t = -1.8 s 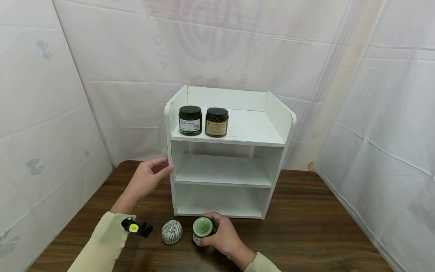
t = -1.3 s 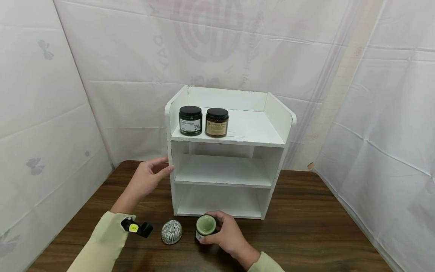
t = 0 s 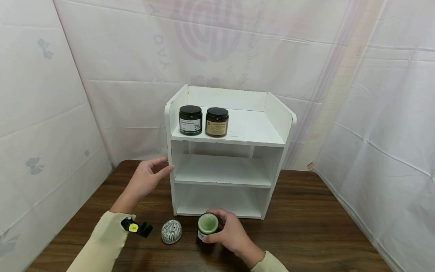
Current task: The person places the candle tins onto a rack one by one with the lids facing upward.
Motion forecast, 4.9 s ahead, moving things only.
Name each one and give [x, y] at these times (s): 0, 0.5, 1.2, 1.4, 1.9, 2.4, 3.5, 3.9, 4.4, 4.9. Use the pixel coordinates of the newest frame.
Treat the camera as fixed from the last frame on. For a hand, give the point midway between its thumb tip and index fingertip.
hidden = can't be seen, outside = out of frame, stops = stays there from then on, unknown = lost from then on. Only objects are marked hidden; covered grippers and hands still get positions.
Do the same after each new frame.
green glass candle jar with black lid and white label: [208, 227] [208, 224] [210, 219] [210, 219] [209, 218] [208, 218] [207, 217] stops
right hand: [198, 228] [198, 225] [201, 220] [201, 219] [203, 218] stops

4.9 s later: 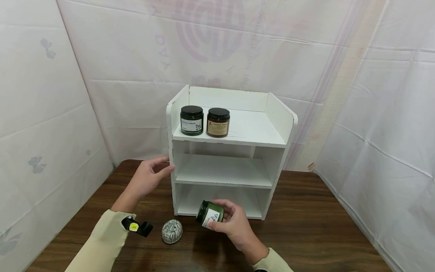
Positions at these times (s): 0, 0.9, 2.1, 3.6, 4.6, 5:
green glass candle jar with black lid and white label: [210, 215] [211, 214] [214, 212] [214, 215] [217, 207] [220, 204]
right hand: [203, 215] [203, 215] [206, 212] [206, 216] [211, 207] [213, 204]

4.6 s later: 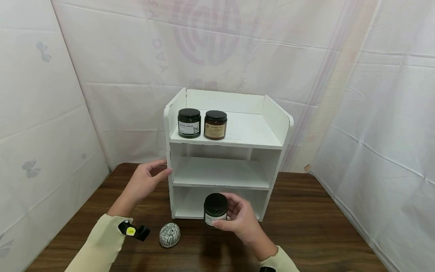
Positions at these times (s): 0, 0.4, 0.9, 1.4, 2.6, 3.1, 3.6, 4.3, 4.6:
green glass candle jar with black lid and white label: [215, 209] [218, 206] [224, 199] [228, 190] [236, 164] [239, 152] [240, 142] [243, 132] [242, 130]
right hand: [209, 210] [211, 206] [217, 199] [221, 190] [230, 162] [232, 151] [234, 141] [235, 131] [235, 129]

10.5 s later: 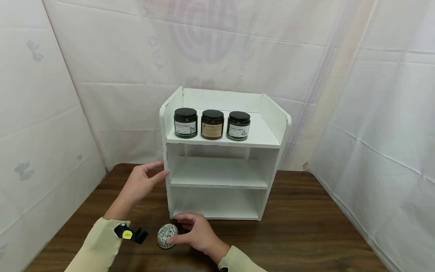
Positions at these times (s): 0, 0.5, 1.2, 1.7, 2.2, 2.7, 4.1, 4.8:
right hand: [165, 229] [160, 230] [159, 233] [159, 233] [159, 233] [159, 233] [158, 236] [158, 239]

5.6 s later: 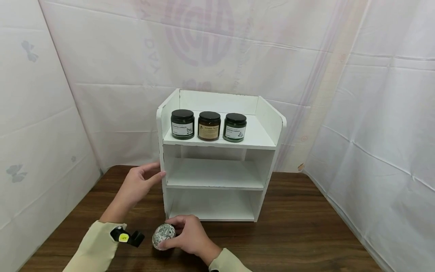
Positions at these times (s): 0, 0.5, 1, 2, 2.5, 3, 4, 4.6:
black and white patterned candle tin: [164, 236] [164, 234] [165, 231] [168, 224] [169, 222] [170, 221] [174, 218] [174, 218]
right hand: [155, 236] [157, 233] [158, 229] [161, 222] [162, 220] [163, 221] [167, 217] [166, 217]

